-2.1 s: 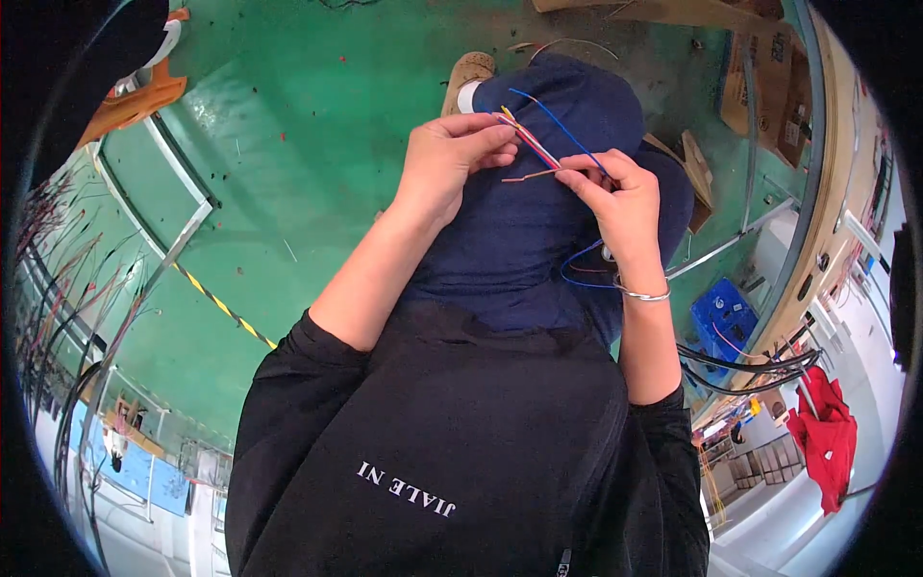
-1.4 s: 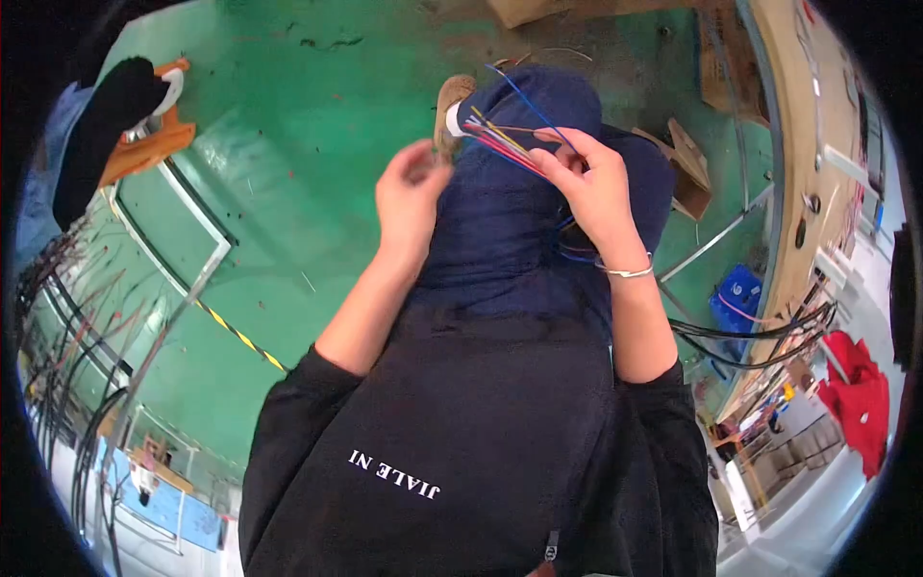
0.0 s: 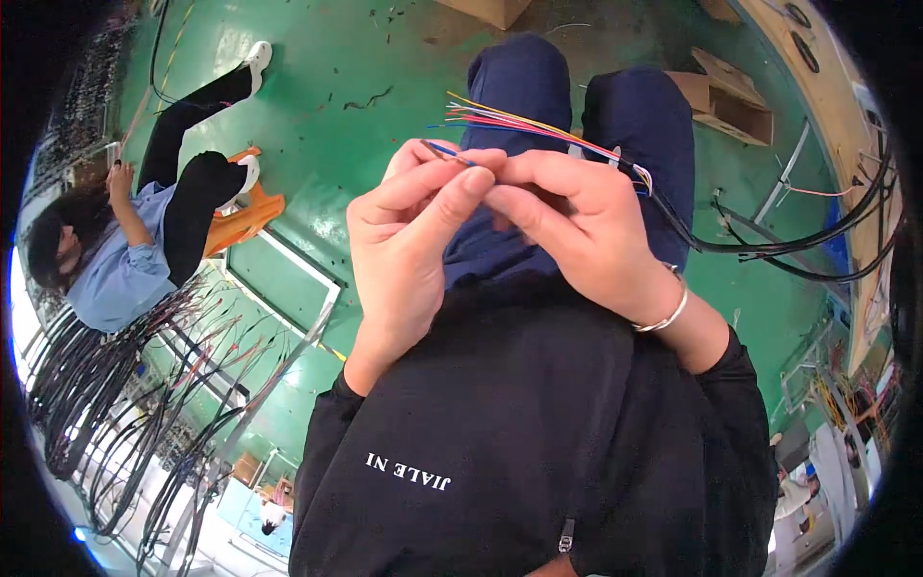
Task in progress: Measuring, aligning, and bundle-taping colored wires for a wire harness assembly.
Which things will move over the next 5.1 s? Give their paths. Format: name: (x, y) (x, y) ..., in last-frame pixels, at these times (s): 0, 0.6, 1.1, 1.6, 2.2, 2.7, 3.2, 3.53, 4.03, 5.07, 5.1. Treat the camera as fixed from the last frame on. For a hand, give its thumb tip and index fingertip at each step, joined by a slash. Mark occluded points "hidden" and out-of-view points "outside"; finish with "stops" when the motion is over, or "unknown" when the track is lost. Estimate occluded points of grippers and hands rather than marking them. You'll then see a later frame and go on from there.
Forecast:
black cable harness with colored wires: (565, 137) (567, 133) (565, 129) (564, 123) (561, 121) (563, 133) (568, 112) (571, 154) (519, 139) (556, 140) (551, 138)
left hand: (470, 169)/(479, 140) (425, 154)/(428, 134) (429, 155)/(433, 145) (441, 153)/(430, 148) (439, 154)/(437, 136) (461, 183)/(479, 165) (447, 160)/(459, 155) (493, 177)/(503, 154) (415, 160)/(427, 155) (448, 129)/(458, 123) (444, 125)/(453, 119)
right hand: (502, 201)/(486, 189) (502, 185)/(484, 174) (504, 204)/(496, 204) (493, 201)/(488, 196) (495, 187)/(481, 210) (499, 177)/(492, 219) (469, 180)/(467, 210) (515, 170)/(504, 204) (511, 272)/(512, 296) (491, 286)/(491, 310) (487, 286)/(488, 310)

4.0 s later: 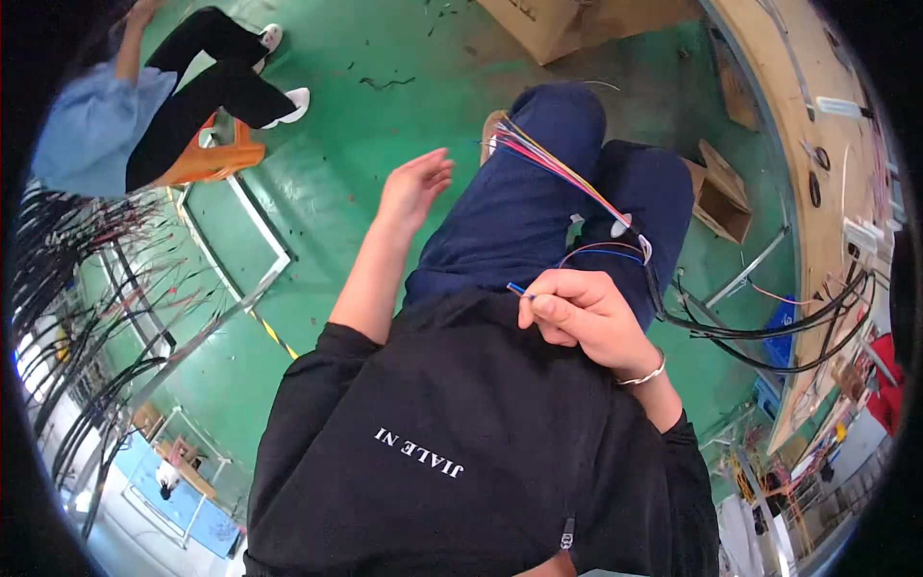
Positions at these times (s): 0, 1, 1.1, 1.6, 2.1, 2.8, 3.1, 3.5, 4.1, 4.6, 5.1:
black cable harness with colored wires: (583, 185) (584, 190) (582, 187) (637, 216) (629, 204) (632, 217) (639, 213) (617, 223) (624, 221) stops
left hand: (432, 159)/(442, 158) (476, 141)/(486, 139) (475, 136)/(485, 134) (473, 132)/(479, 128) (459, 134)/(462, 126) (565, 164)/(592, 132) (610, 207)/(631, 198) (606, 211)/(620, 191) (555, 237)/(571, 219) stops
right hand: (539, 300)/(528, 322) (515, 309)/(503, 331) (511, 308)/(500, 330) (522, 309)/(504, 331) (522, 299)/(511, 323) (498, 327)/(488, 346) (507, 326)/(494, 346) (512, 311)/(501, 332) (578, 241)/(564, 259) stops

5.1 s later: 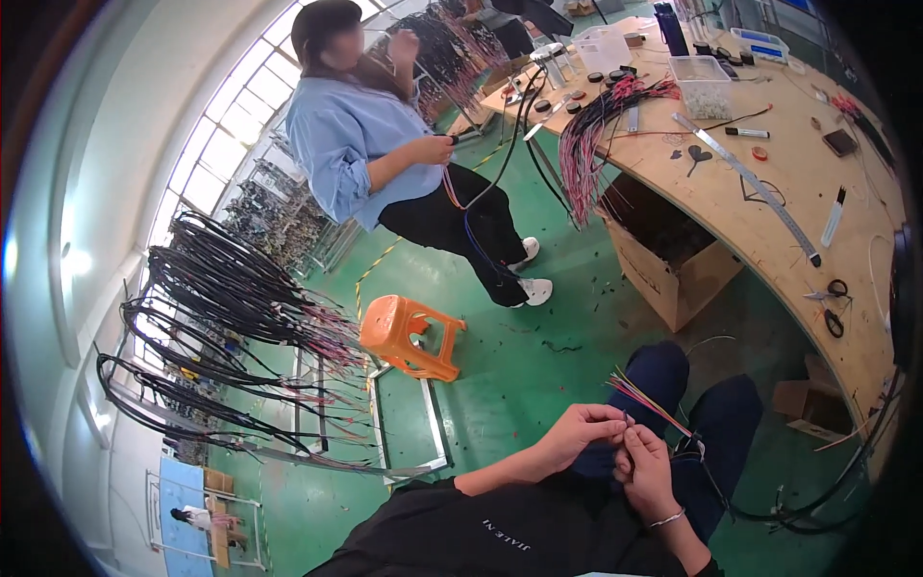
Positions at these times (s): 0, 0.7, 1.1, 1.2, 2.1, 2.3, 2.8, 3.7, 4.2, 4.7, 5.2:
left hand: (620, 424)/(629, 421) (619, 422)/(628, 421) (618, 423)/(627, 422) (618, 423)/(626, 422) (619, 419)/(626, 418) (622, 425)/(630, 423) (587, 376)/(593, 376) (592, 376)/(598, 378) stops

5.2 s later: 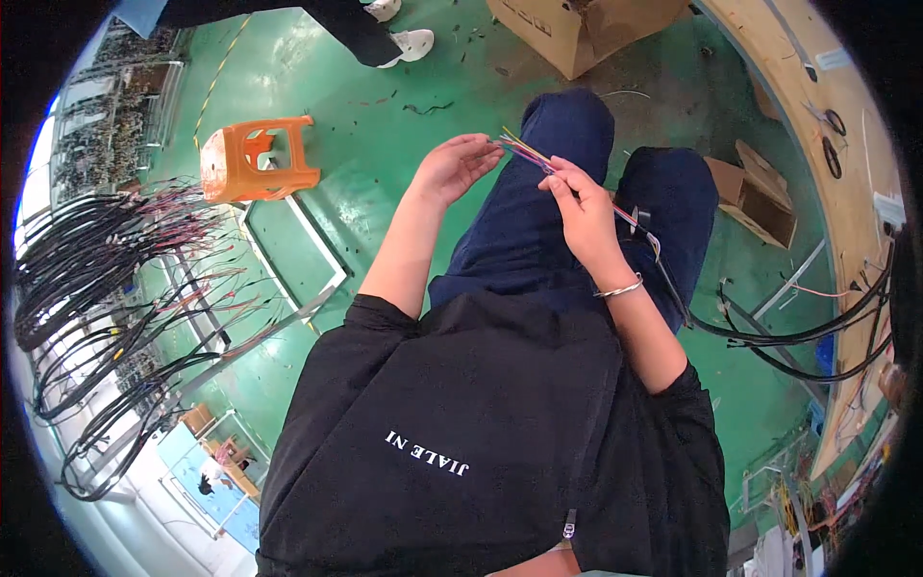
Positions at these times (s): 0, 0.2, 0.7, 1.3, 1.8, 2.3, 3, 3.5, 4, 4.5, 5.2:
black cable harness with colored wires: (597, 198) (595, 199) (593, 197) (598, 196) (608, 198) (615, 202) (612, 196) (604, 188) (614, 193) (614, 196) (622, 192)
steel ruler: hidden hidden hidden hidden hidden outside outside outside (551, 204) (562, 245) (577, 223)
left hand: (478, 138)/(484, 138) (478, 139)/(485, 138) (478, 138)/(486, 138) (500, 113)/(509, 117) outside outside outside outside (579, 214)/(570, 212) (598, 261)/(594, 264) (499, 166)/(493, 155)
right hand: (554, 180)/(545, 184) (553, 181)/(545, 186) (550, 180)/(542, 185) (563, 175)/(555, 178) (559, 174)/(551, 175) (564, 171)/(556, 171) (564, 171)/(553, 171) (621, 183)/(602, 186) (694, 254)/(667, 254) (639, 334)/(642, 324) (651, 311)/(656, 270)

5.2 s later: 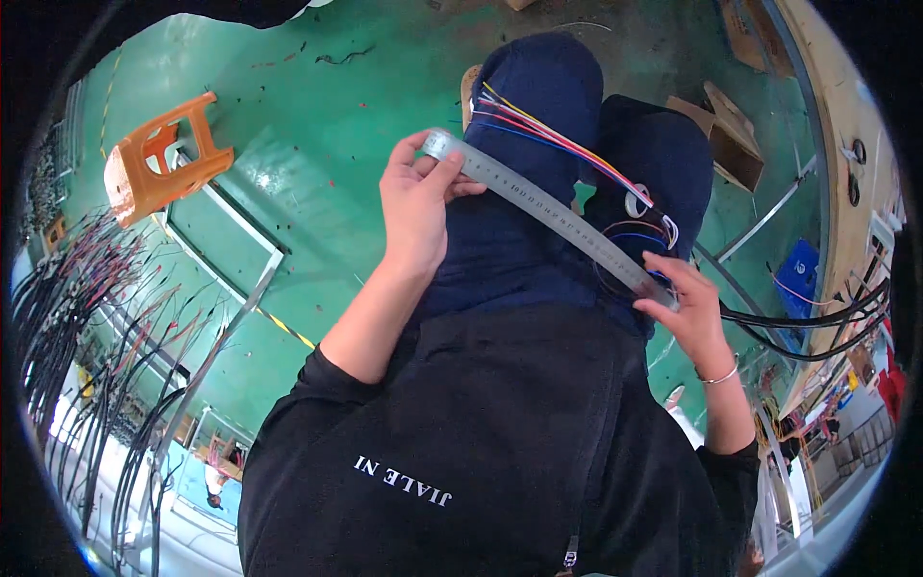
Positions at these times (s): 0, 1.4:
steel ruler: (560, 218) (562, 175)
left hand: (457, 150)/(444, 130) (433, 103)/(453, 105)
right hand: (640, 310)/(647, 265) (662, 263)/(662, 221)

